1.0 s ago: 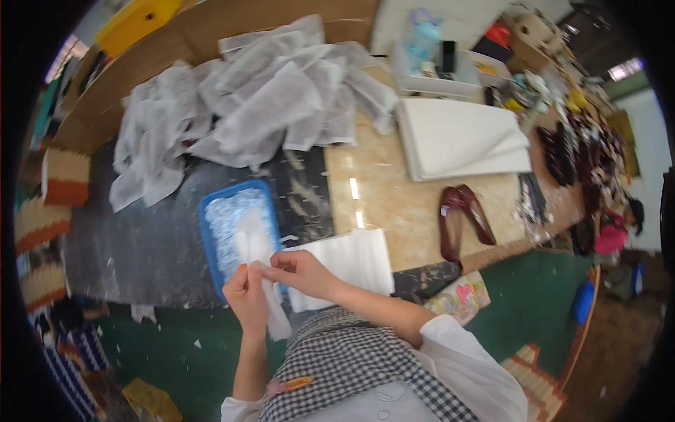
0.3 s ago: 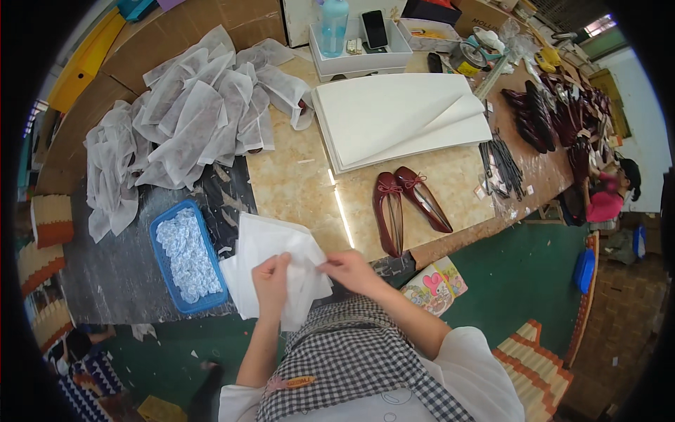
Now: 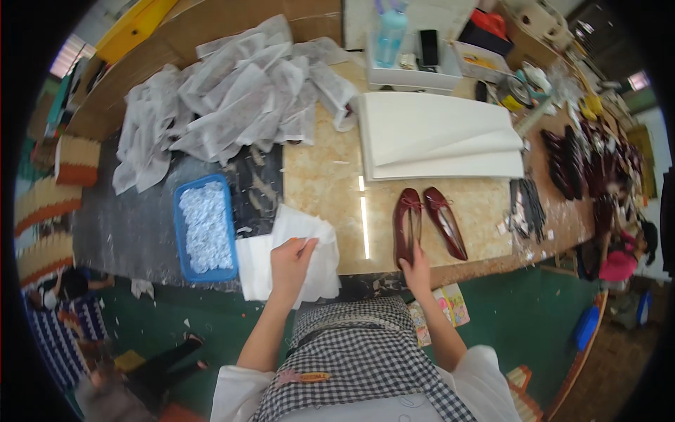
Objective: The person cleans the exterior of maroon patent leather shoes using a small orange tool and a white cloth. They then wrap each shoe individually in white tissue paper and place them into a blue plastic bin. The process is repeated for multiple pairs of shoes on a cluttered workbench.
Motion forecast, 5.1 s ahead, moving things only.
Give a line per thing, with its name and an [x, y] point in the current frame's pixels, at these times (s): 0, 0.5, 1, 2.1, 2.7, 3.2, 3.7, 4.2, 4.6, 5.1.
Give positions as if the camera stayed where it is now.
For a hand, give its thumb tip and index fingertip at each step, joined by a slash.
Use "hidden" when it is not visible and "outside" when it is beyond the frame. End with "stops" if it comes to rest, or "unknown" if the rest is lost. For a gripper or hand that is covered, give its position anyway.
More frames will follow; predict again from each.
maroon patent flat shoe: [407, 227] [238, 213] hidden hidden hidden hidden hidden hidden hidden hidden
maroon patent flat shoe: [445, 223] [445, 223] [445, 223] [344, 262] [230, 222] hidden hidden hidden hidden hidden
bunch of white fabric bags: [310, 255] [238, 276] [203, 283] [297, 277] [227, 283] [170, 310] [280, 263] stops
white fabric shoe bag: [314, 245] [226, 203] hidden hidden hidden hidden hidden hidden hidden hidden
white fabric shoe bag: hidden hidden hidden [297, 271] [220, 216] [186, 123] hidden hidden hidden hidden
left hand: [312, 241]/[304, 249] [251, 287]/[256, 289] [227, 260]/[235, 264] [285, 240]/[286, 239] [239, 298]/[239, 299] [175, 286]/[184, 291] [323, 255]/[315, 241] [297, 304]/[294, 309] [303, 317]/[297, 320] [343, 313]/[337, 313]
right hand: [403, 260]/[416, 240] [250, 244]/[245, 223] [323, 249]/[321, 247] [388, 289]/[377, 263] [240, 241]/[242, 227] [296, 273]/[297, 273] [334, 277]/[331, 271] [402, 320]/[401, 317] [425, 334]/[427, 330] [452, 317]/[451, 314]

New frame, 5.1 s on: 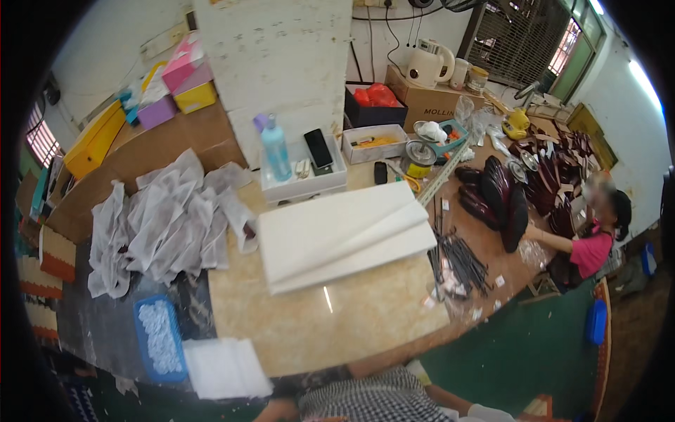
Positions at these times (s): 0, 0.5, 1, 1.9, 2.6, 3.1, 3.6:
stack of maroon patent shoes: [515, 216] [515, 216] [515, 216] [516, 221] [487, 252] [423, 295] [405, 303]
maroon patent flat shoe: hidden hidden hidden hidden hidden [499, 256] [486, 274]
left hand: [295, 407]/[291, 407] [321, 367]/[316, 366] [329, 381]/[324, 375] [395, 321]/[394, 315] [479, 281]/[472, 272] [399, 302]/[402, 299] [334, 326]/[325, 326]
right hand: [419, 393]/[420, 390] [426, 356]/[428, 355] [423, 355]/[423, 353] [502, 240]/[517, 232] [501, 290]/[511, 277] [493, 265]/[496, 259] [409, 299]/[408, 299]

